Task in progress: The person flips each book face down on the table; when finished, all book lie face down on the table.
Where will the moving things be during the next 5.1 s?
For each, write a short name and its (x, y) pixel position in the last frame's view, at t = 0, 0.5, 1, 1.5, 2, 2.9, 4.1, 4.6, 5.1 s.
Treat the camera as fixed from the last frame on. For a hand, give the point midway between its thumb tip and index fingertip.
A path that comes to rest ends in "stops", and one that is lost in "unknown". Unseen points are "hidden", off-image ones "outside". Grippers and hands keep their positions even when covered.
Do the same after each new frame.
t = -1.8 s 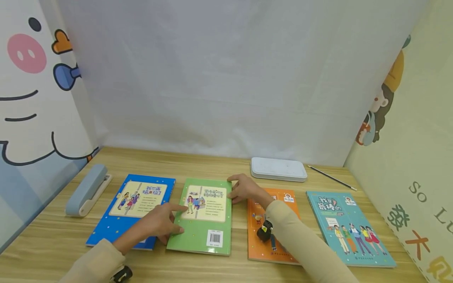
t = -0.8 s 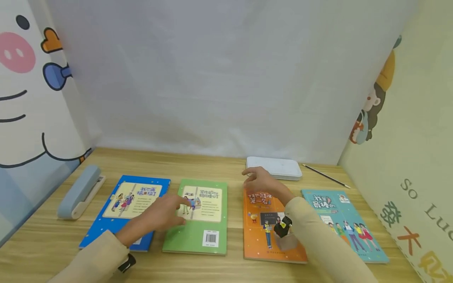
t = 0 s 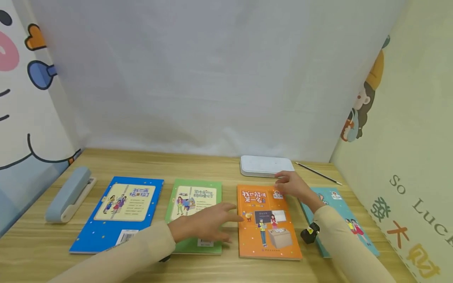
orange book: (266, 219) (266, 219) (266, 219) (266, 219) (266, 219) (267, 218) (270, 201) (265, 196) (259, 191)
left hand: (235, 224) (247, 237) unknown
right hand: (268, 178) (271, 181) (270, 181) (271, 178) (271, 181) (272, 184) (277, 166) (280, 164) (279, 161)

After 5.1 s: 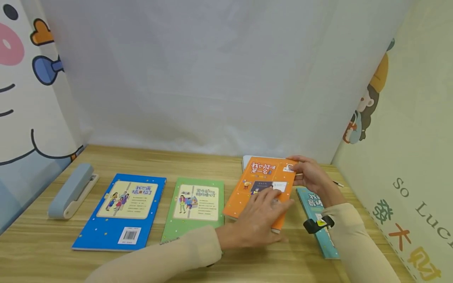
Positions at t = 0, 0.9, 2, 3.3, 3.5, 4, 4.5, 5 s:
orange book: (262, 191) (265, 184) (264, 182) (260, 172) stops
left hand: (285, 216) (274, 193) (260, 179) (250, 161) (249, 161) (245, 157) stops
right hand: (281, 161) (284, 158) (280, 155) (279, 155) (278, 157) (276, 161) (271, 167) (272, 170)

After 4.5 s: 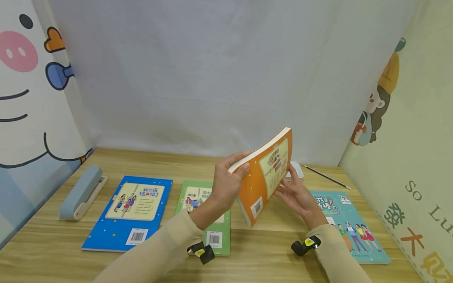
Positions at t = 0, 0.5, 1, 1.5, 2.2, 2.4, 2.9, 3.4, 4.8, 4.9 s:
orange book: (265, 175) (267, 178) (269, 179) (268, 180) (263, 187) (264, 190) (265, 198) (269, 203) (270, 219) (271, 219)
left hand: (246, 158) (249, 160) (255, 163) (255, 161) (248, 168) (247, 171) (245, 184) (246, 193) (247, 213) (247, 214)
right hand: (277, 170) (278, 173) (283, 173) (285, 172) (284, 175) (285, 177) (287, 179) (286, 175) (280, 190) (280, 190)

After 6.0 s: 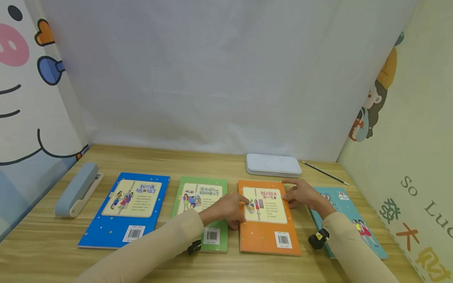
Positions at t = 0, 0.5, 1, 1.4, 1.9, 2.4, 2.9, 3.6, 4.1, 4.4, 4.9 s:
left hand: (243, 209) (244, 204) (265, 200) (284, 206) (308, 215) (322, 229) (326, 236) (326, 239) stops
right hand: (276, 186) (286, 183) (313, 185) (329, 189) (338, 190) (335, 186) (331, 186) (332, 179) (336, 182) (335, 185) (334, 185)

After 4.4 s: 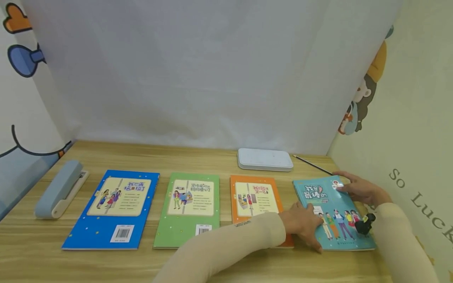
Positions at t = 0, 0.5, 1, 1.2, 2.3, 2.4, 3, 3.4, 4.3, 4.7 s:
teal book: (331, 211) (331, 211) (334, 207) (334, 203) (330, 185) (328, 185) (323, 179) (323, 179) (330, 172) (331, 170)
left hand: (315, 232) (313, 232) (311, 229) (310, 224) (315, 205) (319, 207) (331, 208) (330, 202) (319, 186) (315, 177)
right hand: (325, 179) (324, 179) (329, 173) (332, 168) (343, 155) (343, 155) (342, 155) (341, 157) (339, 158) (338, 154)

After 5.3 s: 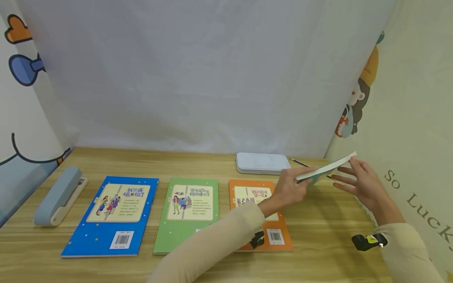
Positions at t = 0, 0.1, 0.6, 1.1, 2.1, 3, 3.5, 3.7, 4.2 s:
teal book: (323, 171) (324, 172) (325, 172) (323, 174) (323, 176) (317, 181) (312, 185) (310, 187) (312, 191)
left hand: (307, 172) (307, 171) (309, 168) (307, 165) (303, 164) (305, 159) (304, 164) (300, 165) (294, 167)
right hand: (338, 158) (337, 158) (338, 164) (334, 163) (326, 175) (331, 175) (328, 176) (329, 176) (333, 171)

